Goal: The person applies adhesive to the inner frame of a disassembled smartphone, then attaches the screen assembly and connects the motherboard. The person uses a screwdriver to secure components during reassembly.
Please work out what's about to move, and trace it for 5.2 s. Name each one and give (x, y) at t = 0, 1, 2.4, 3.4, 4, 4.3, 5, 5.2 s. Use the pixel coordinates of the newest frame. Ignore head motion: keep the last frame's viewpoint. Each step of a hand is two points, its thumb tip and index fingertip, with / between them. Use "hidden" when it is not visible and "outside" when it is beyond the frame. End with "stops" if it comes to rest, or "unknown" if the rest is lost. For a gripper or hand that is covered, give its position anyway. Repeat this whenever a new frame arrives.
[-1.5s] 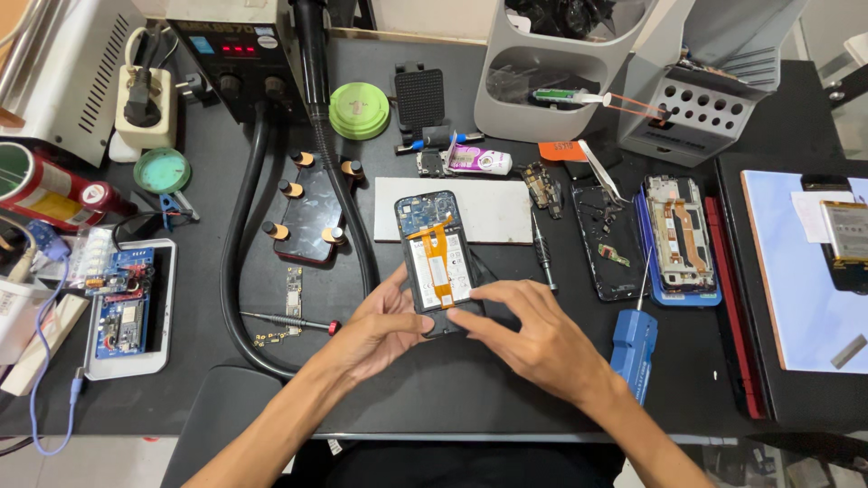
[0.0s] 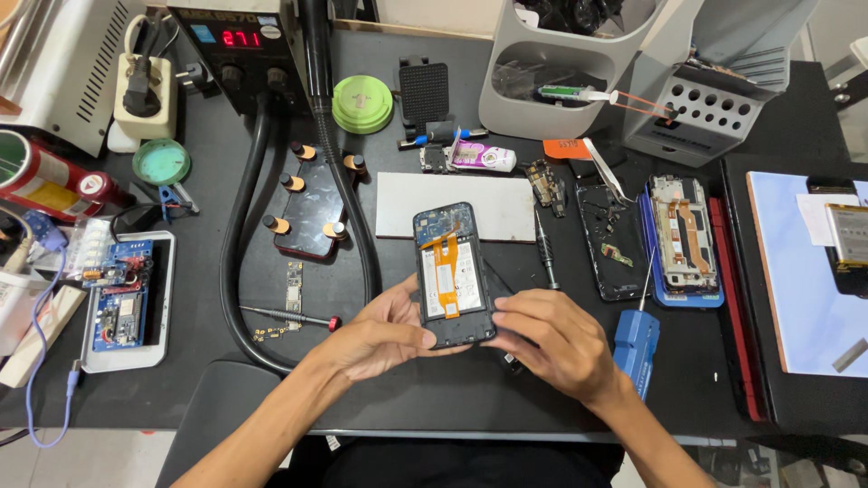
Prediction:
opened smartphone with orange flex cable: (453, 275) (451, 272) (453, 345) (493, 349) (484, 340) (473, 336) (474, 354) (474, 353)
black and silver precision screwdriver: (544, 248) (544, 248) (544, 248) (689, 236) (676, 232) (662, 227) (585, 268) (582, 276)
left hand: (429, 340)/(457, 269) (429, 345)/(454, 263) (431, 288)/(440, 296) (495, 284)/(516, 290) (490, 275)/(509, 279) (494, 279)/(504, 277) (507, 297)/(516, 299) (506, 303)/(514, 304)
right hand: (488, 339)/(503, 316) (492, 344)/(495, 320) (552, 290)/(569, 303) (701, 242)/(710, 229) (684, 239)/(691, 225) (702, 229)/(692, 213) (616, 266)/(609, 249) (603, 280)/(604, 265)

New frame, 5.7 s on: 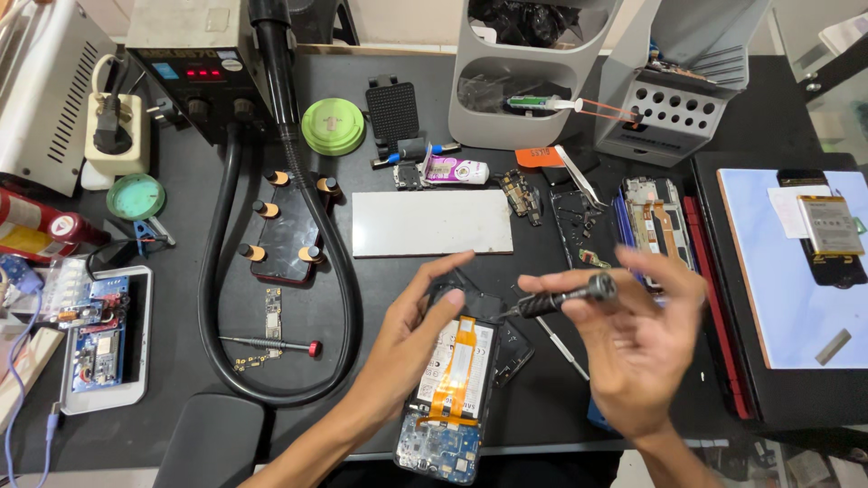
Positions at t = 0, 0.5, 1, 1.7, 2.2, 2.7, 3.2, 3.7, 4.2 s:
opened smartphone with orange flex cable: (450, 388) (454, 397) (455, 403) (457, 393) (455, 393) (460, 392) (503, 381) (522, 319) (502, 342)
black and silver precision screwdriver: (553, 301) (515, 325) (498, 334) (494, 319) (488, 325) (502, 321) (547, 318) (647, 217) (617, 212)
left hand: (461, 299)/(473, 259) (468, 317)/(481, 269) (471, 315)/(485, 275) (467, 311)/(482, 275) (465, 312)/(481, 278) (468, 313)/(483, 280) (509, 305)/(523, 277) (518, 250)/(520, 220) (502, 268)/(507, 243)
right hand: (573, 304)/(605, 258) (532, 337)/(554, 326) (482, 352)/(524, 333) (499, 337)/(519, 326) (488, 347)/(513, 331) (490, 339)/(519, 330) (533, 328)/(562, 319) (651, 223)/(690, 213) (619, 214)/(650, 204)

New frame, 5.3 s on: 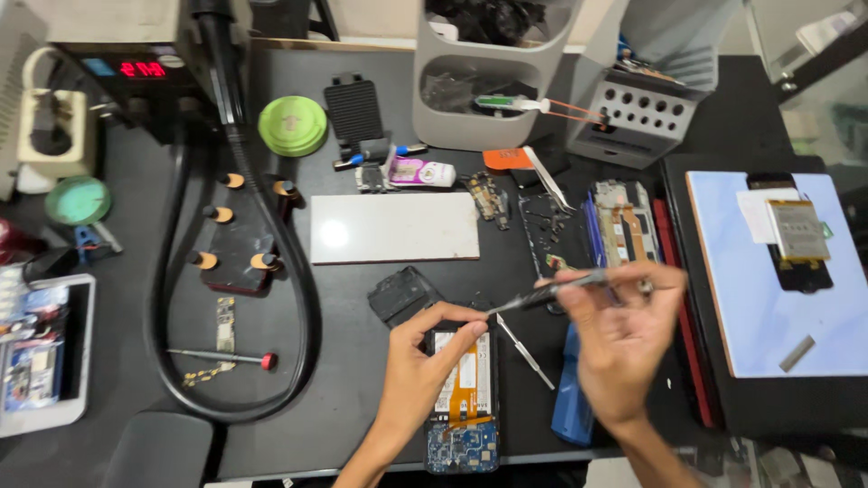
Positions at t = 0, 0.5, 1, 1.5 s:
opened smartphone with orange flex cable: (462, 386) (502, 303) (499, 282) (405, 372)
black and silver precision screwdriver: (556, 291) (700, 265) (669, 265) (523, 291)
left hand: (480, 329)/(483, 321) (541, 248)/(541, 240) (530, 235)/(531, 228) (416, 309)/(419, 271)
right hand: (572, 291)/(622, 273) (728, 267)/(802, 277) (688, 265)/(751, 268) (533, 300)/(569, 276)

